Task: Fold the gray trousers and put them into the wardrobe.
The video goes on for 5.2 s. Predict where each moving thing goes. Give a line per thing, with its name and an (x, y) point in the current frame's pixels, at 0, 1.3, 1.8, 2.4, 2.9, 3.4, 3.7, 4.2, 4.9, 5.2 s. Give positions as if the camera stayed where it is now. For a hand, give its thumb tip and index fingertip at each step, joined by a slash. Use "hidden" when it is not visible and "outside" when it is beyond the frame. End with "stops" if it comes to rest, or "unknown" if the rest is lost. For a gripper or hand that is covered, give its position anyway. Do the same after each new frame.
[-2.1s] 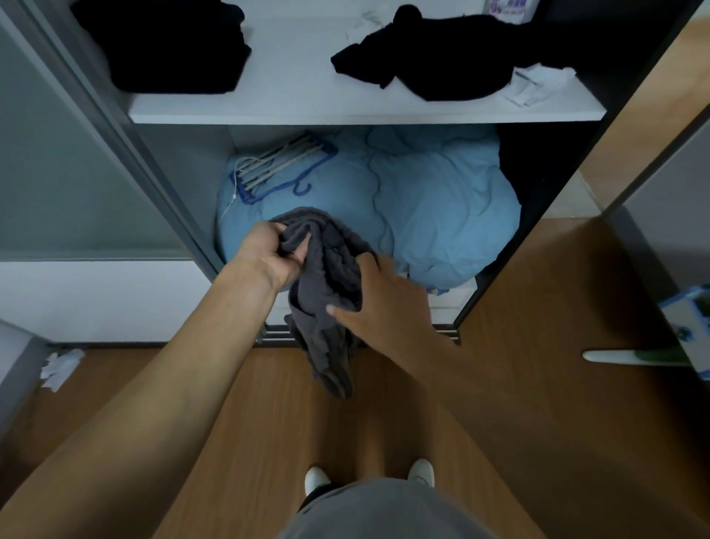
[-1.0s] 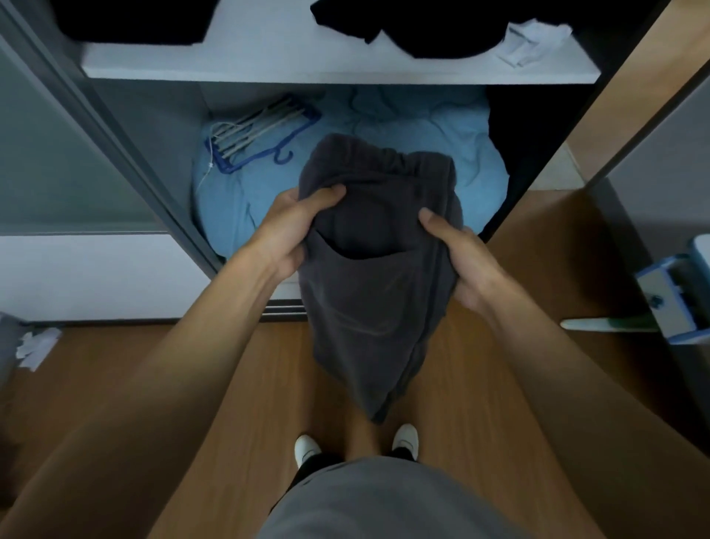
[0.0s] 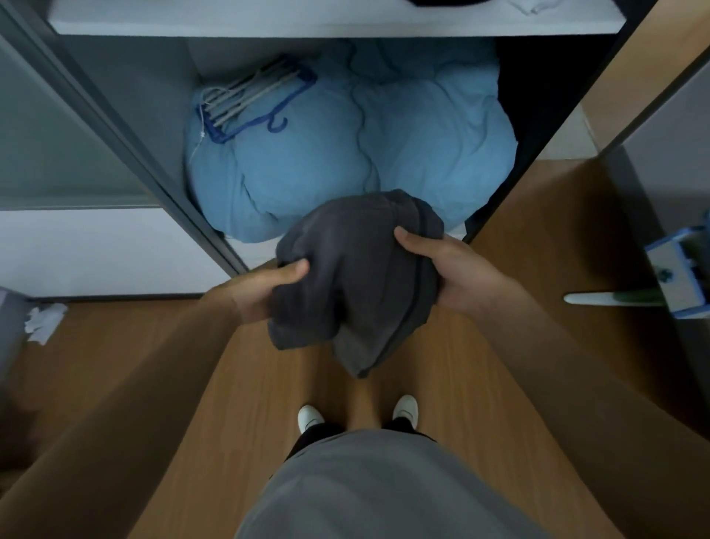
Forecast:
gray trousers: (357, 272) (361, 284) (367, 283) (360, 284) (346, 287) (337, 268) (334, 265) (339, 281) stops
left hand: (307, 259)/(315, 265) (313, 220)/(339, 233) unknown
right hand: (393, 233)/(382, 234) (430, 239)/(391, 254) (444, 212)/(405, 215) (419, 237)/(397, 234) (401, 246)/(389, 243) (382, 229)/(361, 223) (391, 212)/(364, 220) (392, 248)/(385, 249) (384, 288)/(390, 246) (407, 249)/(414, 254)

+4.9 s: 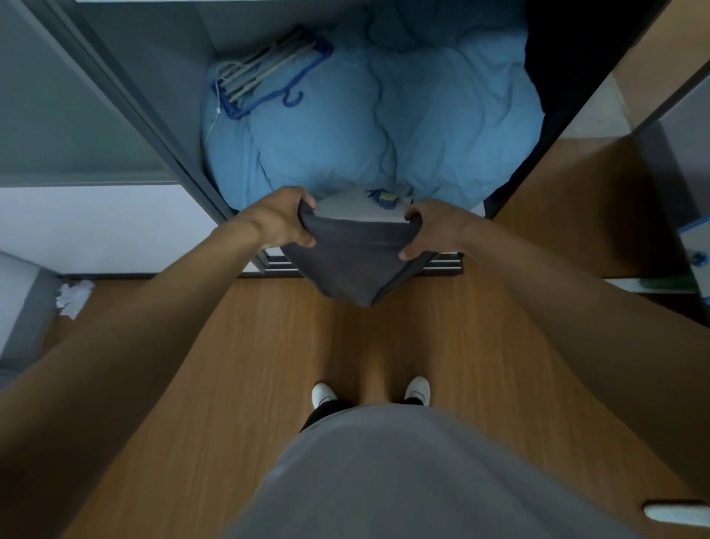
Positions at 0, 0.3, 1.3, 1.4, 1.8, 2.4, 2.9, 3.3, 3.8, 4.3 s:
gray trousers: (357, 256) (356, 253) (354, 231) (363, 226) (369, 237) (370, 228) (369, 250) (346, 231) (343, 204) (314, 179)
left hand: (312, 244)/(313, 211) (311, 223)/(293, 221) (291, 165)/(296, 139) (296, 155)/(287, 138) (289, 183)/(323, 197) (268, 194)/(326, 204) (343, 224)/(343, 202) (305, 221)/(319, 225) (306, 229)/(304, 210) (276, 196)/(274, 180)
right hand: (399, 259)/(407, 219) (424, 221)/(431, 225) (411, 232)/(378, 211) (416, 214)/(380, 193) (419, 202)/(385, 181) (414, 185)/(388, 170) (428, 147)/(392, 180) (375, 191)/(365, 188) (380, 176)/(377, 159) (385, 216)/(335, 267)

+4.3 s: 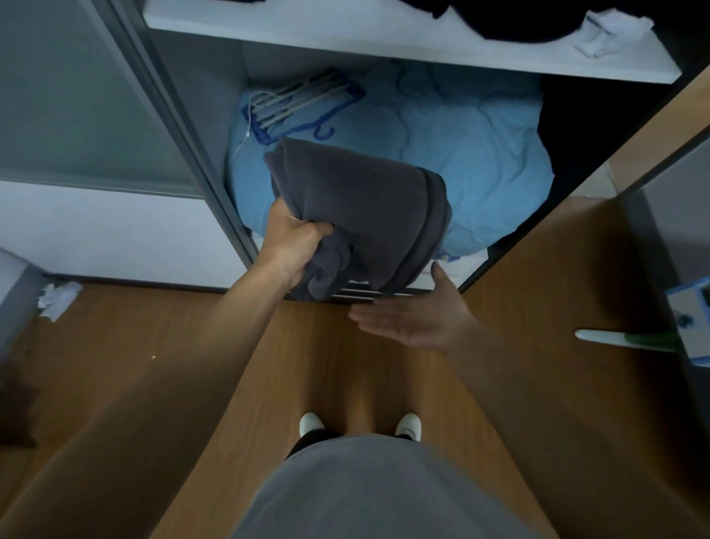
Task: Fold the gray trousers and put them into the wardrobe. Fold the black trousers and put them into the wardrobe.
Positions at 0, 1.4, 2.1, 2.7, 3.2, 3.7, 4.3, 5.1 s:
gray trousers: (364, 217) outside outside outside outside stops
black trousers: (516, 18) (516, 18) (516, 18) (516, 18) (525, 14) (505, 19) (501, 57) (384, 171)
left hand: (329, 229)/(330, 214) outside outside outside outside outside (497, 3)/(493, 40) (382, 91)/(404, 87)
right hand: (425, 258)/(368, 301) outside outside outside outside (448, 9)/(444, 21) outside (431, 122)/(432, 132)

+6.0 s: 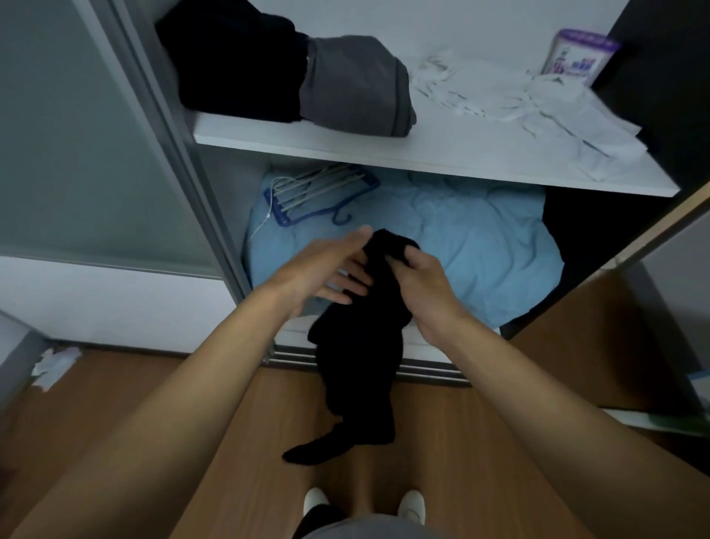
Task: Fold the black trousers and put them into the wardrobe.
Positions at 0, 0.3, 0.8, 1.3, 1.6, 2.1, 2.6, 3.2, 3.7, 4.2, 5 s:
black trousers: (362, 339) (390, 333) (403, 326) (418, 337) (416, 343) (416, 338) (414, 336) (400, 387) (419, 382) (426, 388) (419, 399)
left hand: (369, 233)/(364, 262) (373, 238)/(389, 247) (447, 234)/(438, 254) (391, 285)/(387, 298) (414, 250)/(407, 263) (376, 275)/(365, 284) (377, 273)/(348, 291) (317, 345)/(312, 340) (415, 328)/(417, 348) (438, 367)/(440, 371) (431, 340)/(441, 351)
right hand: (386, 257)/(372, 256) (409, 276)/(397, 271) (439, 270)/(440, 240) (463, 254)/(452, 256) (448, 278)/(481, 306) (477, 307)/(507, 338) (494, 296)/(513, 321) (499, 382)/(490, 367) (469, 341)/(463, 345) (448, 334)/(436, 343) (442, 346)/(446, 333)

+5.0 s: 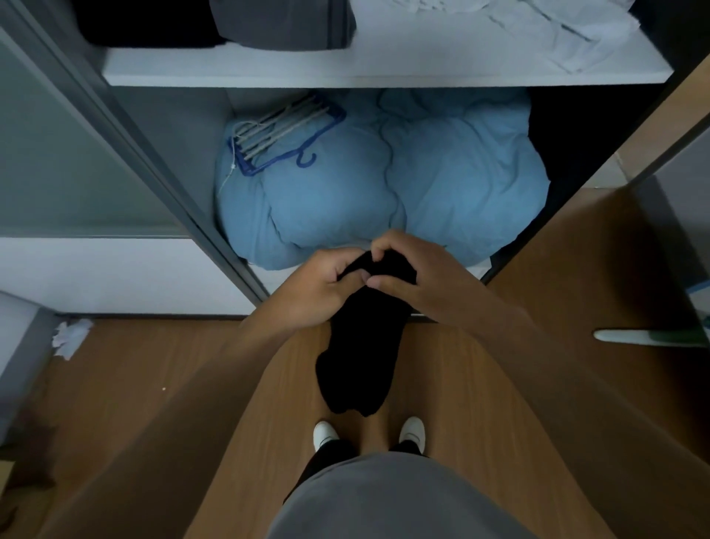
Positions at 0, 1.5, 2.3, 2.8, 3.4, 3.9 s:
black trousers: (364, 333) (381, 328) (371, 319) (370, 331) (386, 350) (365, 338)
left hand: (364, 273)/(369, 282) (359, 291)/(357, 294) (358, 278)/(345, 291) (337, 296)/(336, 304) (352, 340)/(362, 332) (318, 321)/(319, 323)
right hand: (369, 277)/(374, 263) (377, 253)/(378, 247) (383, 283)/(373, 264) (384, 284)/(404, 284) (378, 306)/(398, 296) (396, 301)/(416, 291)

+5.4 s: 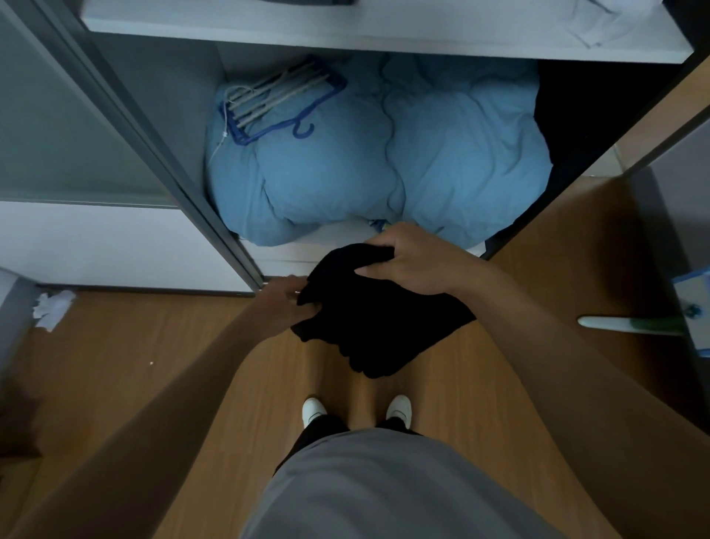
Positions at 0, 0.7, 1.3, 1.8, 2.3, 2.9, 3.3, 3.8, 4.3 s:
black trousers: (372, 313) (361, 316) (365, 320) (378, 289) (373, 265) (371, 276) (368, 265) (371, 295) (361, 281)
left hand: (316, 307)/(314, 303) (287, 263)/(290, 278) (315, 262)/(328, 265) (339, 251)/(362, 252) (362, 249)/(357, 233) (347, 219)/(352, 222) (343, 192)/(367, 210) (342, 248)/(356, 254) (358, 227)/(374, 235)
right hand: (355, 268)/(358, 274) (367, 292)/(366, 297) (340, 275)/(339, 289) (352, 233)/(343, 232) (439, 142)/(406, 159) (420, 241)/(426, 267) (426, 226)/(401, 222) (408, 240)/(396, 235) (468, 220)/(431, 226)

